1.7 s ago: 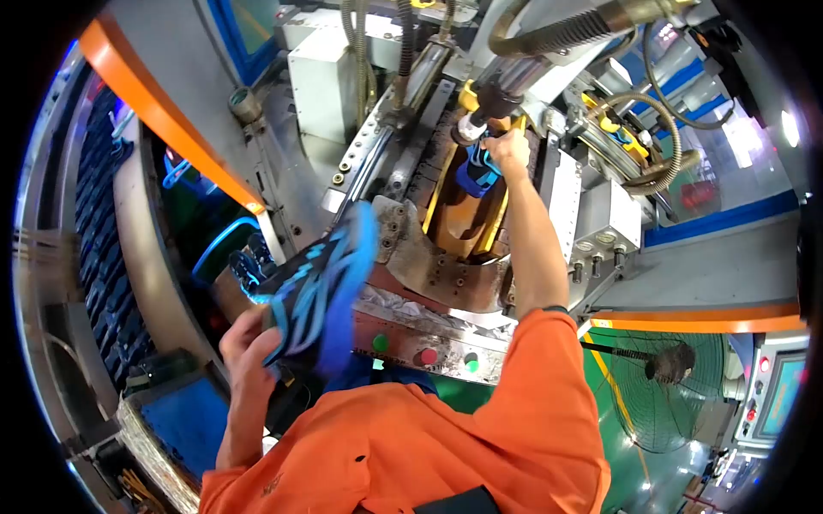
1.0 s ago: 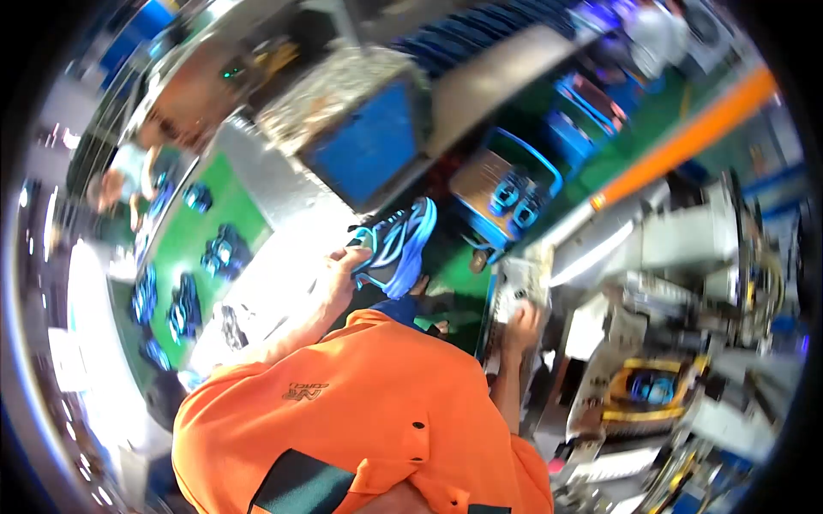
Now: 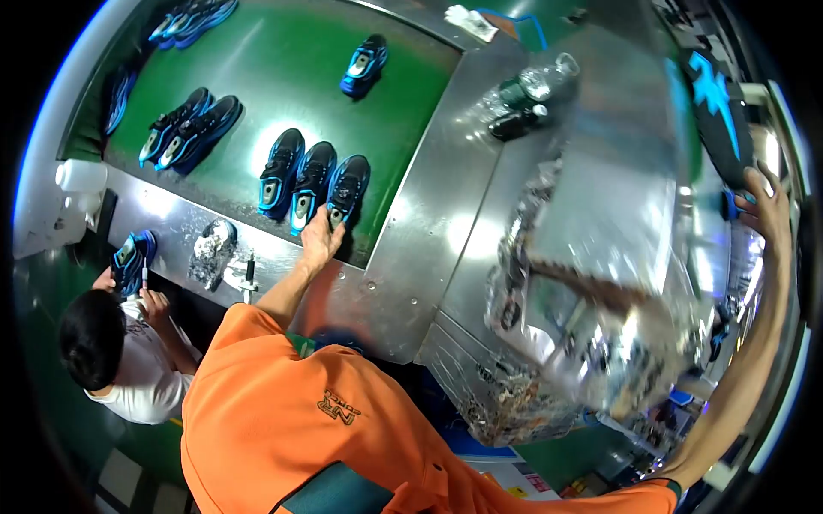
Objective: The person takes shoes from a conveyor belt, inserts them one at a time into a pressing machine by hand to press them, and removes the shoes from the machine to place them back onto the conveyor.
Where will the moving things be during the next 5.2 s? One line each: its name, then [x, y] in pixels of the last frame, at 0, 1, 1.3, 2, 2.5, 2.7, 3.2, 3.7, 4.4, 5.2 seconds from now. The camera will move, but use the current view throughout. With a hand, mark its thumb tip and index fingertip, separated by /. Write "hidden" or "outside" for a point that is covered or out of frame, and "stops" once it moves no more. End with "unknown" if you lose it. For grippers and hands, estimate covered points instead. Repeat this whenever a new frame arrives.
black and blue sneaker: [347, 190] [327, 176] stops
black and blue sneaker: [718, 118] [639, 466] [636, 445] outside outside outside outside outside hidden hidden
black and blue sneaker: hidden hidden hidden outside outside outside outside [444, 504] [358, 225] [364, 177]
left hand: [341, 225]/[329, 207] [637, 435]/[620, 465] [644, 431]/[630, 442] outside outside outside outside [432, 493]/[429, 486] [350, 233]/[337, 221] [357, 210]/[347, 189]
right hand: [746, 173]/[749, 169] [644, 477]/[656, 472] [632, 468]/[626, 476] outside outside outside outside [422, 505]/[427, 504] [631, 491]/[638, 488] [707, 57]/[718, 57]

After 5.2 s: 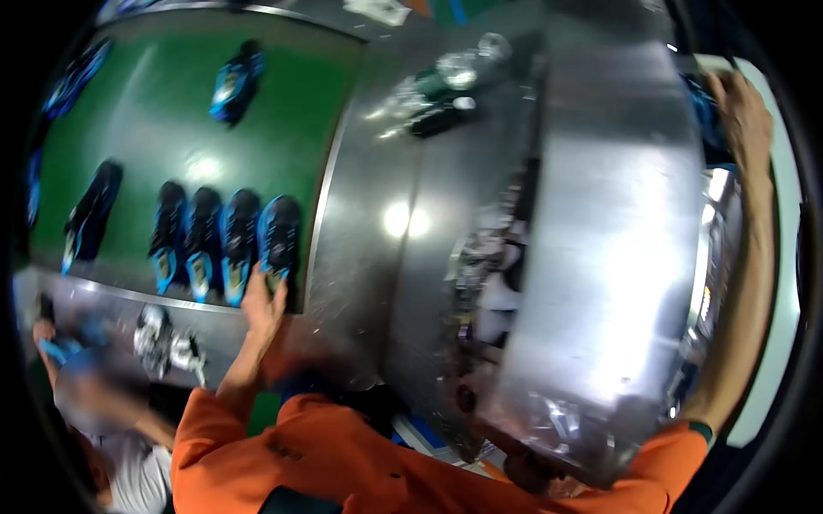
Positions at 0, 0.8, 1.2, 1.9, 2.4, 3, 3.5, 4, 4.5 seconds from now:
black and blue sneaker: [278, 239] [261, 247] stops
black and blue sneaker: [705, 113] hidden [592, 494] outside outside outside outside hidden hidden
black and blue sneaker: hidden hidden hidden outside outside outside outside outside [238, 135]
left hand: [281, 283]/[263, 262] [484, 477]/[493, 437] [592, 494]/[593, 484] outside outside outside outside [325, 443]/[316, 434] [247, 122]/[236, 115]
right hand: [713, 77]/[723, 75] [734, 438]/[757, 431] outside/[595, 506] outside outside outside [419, 504]/[421, 501] outside [735, 245]/[770, 181]

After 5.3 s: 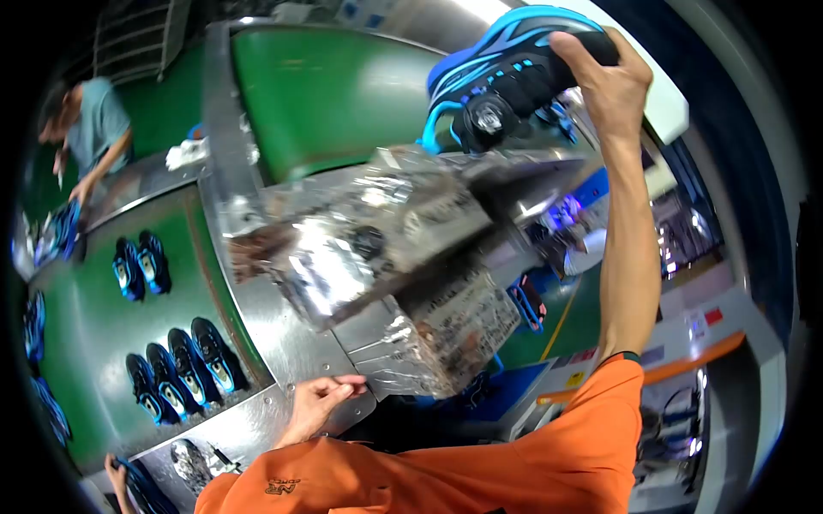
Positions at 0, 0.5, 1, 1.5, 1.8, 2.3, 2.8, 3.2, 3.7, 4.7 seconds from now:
black and blue sneaker: [512, 80] [620, 275] [618, 410] outside outside [582, 487] [605, 493] [605, 493] [605, 493] hidden
black and blue sneaker: hidden hidden [638, 437] [597, 488] [604, 489] [611, 452] [597, 467] [602, 463] [598, 474] [264, 415]
left hand: [346, 387]/[351, 392] [615, 261]/[616, 270] [616, 396]/[618, 399] [586, 495]/[587, 487] [594, 484]/[591, 485] [588, 445]/[583, 440] [573, 460]/[566, 456] [578, 455]/[571, 450] [566, 469]/[560, 464] [253, 409]/[241, 410]
right hand: [551, 37]/[569, 35] [641, 283]/[638, 284] [613, 413]/[617, 423] outside outside [588, 483]/[592, 490] [531, 478]/[537, 474] [661, 485]/[665, 491] [653, 482]/[651, 487] [638, 341]/[645, 328]

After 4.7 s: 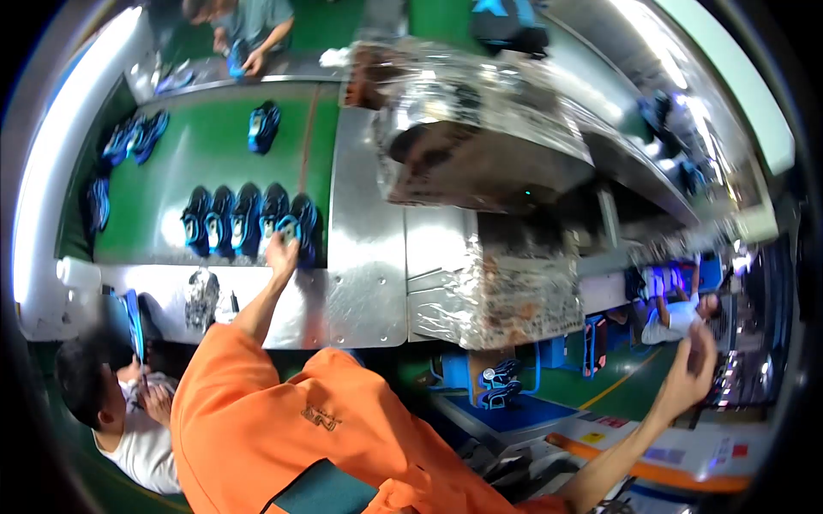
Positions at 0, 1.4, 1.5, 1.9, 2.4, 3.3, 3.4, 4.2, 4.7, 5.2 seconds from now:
black and blue sneaker: hidden outside outside outside outside [512, 431] [485, 437] [311, 199] [279, 116] [287, 122]
black and blue sneaker: [300, 227] hidden hidden hidden hidden [291, 208] stops
black and blue sneaker: hidden [600, 432] [579, 475] outside outside outside outside hidden hidden hidden
left hand: [295, 239]/[284, 236] [605, 425]/[606, 417] [581, 473]/[586, 459] outside outside [518, 455]/[511, 445] [489, 455]/[484, 446] [293, 204]/[287, 206] [279, 123]/[268, 116] [358, 208]/[358, 212]
right hand: [688, 339]/[700, 326] [609, 469]/[621, 459] [566, 494]/[583, 494] outside outside outside [513, 509]/[521, 508] [655, 176]/[660, 169] outside outside

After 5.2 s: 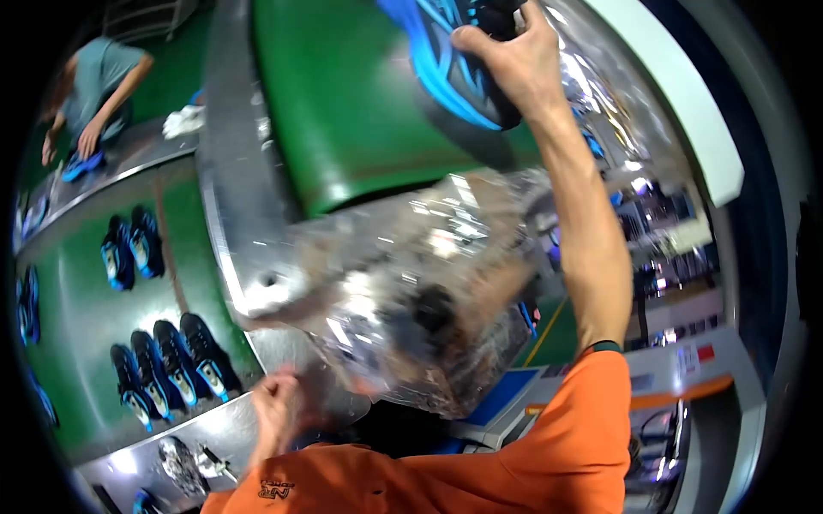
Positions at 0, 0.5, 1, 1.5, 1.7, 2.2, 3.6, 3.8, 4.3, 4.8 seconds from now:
black and blue sneaker: [457, 54] [582, 438] outside outside outside outside hidden hidden hidden hidden
left hand: [288, 379]/[290, 380] [562, 418]/[573, 424] outside/[565, 505] outside outside outside unknown
right hand: [465, 28]/[486, 4] [600, 440]/[606, 427] outside outside outside outside unknown

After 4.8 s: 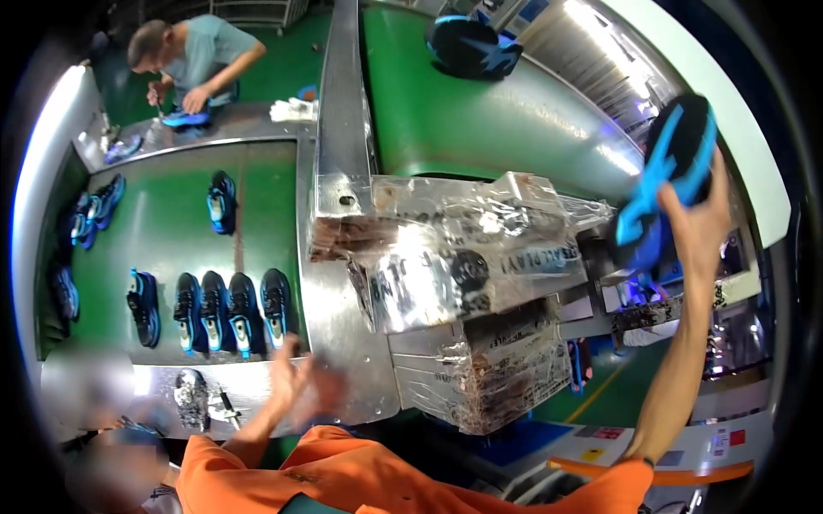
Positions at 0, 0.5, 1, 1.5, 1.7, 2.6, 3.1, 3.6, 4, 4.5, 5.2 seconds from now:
black and blue sneaker: hidden hidden outside outside outside outside hidden [85, 448] [54, 314] [45, 330] hidden
black and blue sneaker: [666, 180] [625, 490] outside hidden outside outside hidden hidden hidden hidden hidden
black and blue sneaker: hidden hidden hidden hidden hidden hidden hidden hidden hidden [117, 62] outside
left hand: [311, 358]/[296, 340] [593, 505]/[602, 486] outside outside outside outside outside [93, 433]/[93, 431] [68, 322]/[65, 317] [121, 434]/[125, 434] unknown
right hand: [668, 187]/[707, 143] [622, 502]/[663, 494] outside unknown

